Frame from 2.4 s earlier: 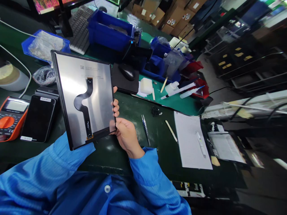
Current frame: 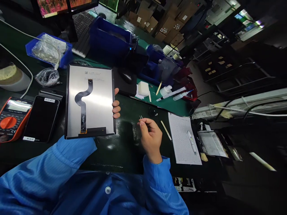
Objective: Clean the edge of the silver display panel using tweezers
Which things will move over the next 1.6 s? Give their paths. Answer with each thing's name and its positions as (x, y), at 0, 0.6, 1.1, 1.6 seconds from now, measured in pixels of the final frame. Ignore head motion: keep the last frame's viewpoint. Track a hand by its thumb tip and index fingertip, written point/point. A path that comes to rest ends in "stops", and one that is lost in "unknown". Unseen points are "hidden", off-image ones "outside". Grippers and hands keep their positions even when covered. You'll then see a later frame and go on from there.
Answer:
left hand: (106, 93)/(119, 88) (105, 95)/(115, 90) stops
right hand: (142, 121)/(139, 122) (123, 120)/(120, 124) (119, 122)/(117, 128) (118, 122)/(115, 127)

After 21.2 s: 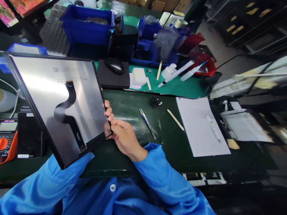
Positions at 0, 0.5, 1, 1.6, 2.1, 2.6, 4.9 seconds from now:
silver display panel with black ribbon cable: (66, 105) (71, 108) (71, 106) (72, 104) (73, 104) (76, 102) (76, 100)
metal tweezers: (148, 124) (148, 124) (136, 120) (121, 115) (112, 127) (114, 126) (114, 126)
right hand: (110, 127)/(110, 129) (107, 127)/(102, 124) (130, 116)/(130, 112) (123, 120)/(117, 111) (117, 126)/(108, 124) (119, 127)/(110, 125) (118, 126)/(112, 125)

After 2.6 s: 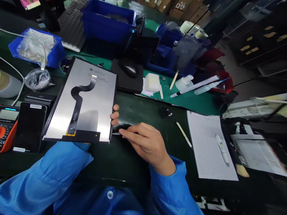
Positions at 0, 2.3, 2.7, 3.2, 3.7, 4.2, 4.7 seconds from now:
silver display panel with black ribbon cable: (84, 100) (85, 98) (89, 97) (90, 99) stops
right hand: (127, 135)/(118, 131) (127, 134)/(121, 131) (127, 136)/(120, 133) (128, 136)/(120, 134) (125, 139)/(120, 135) (125, 140)/(120, 136) (125, 142)/(120, 136)

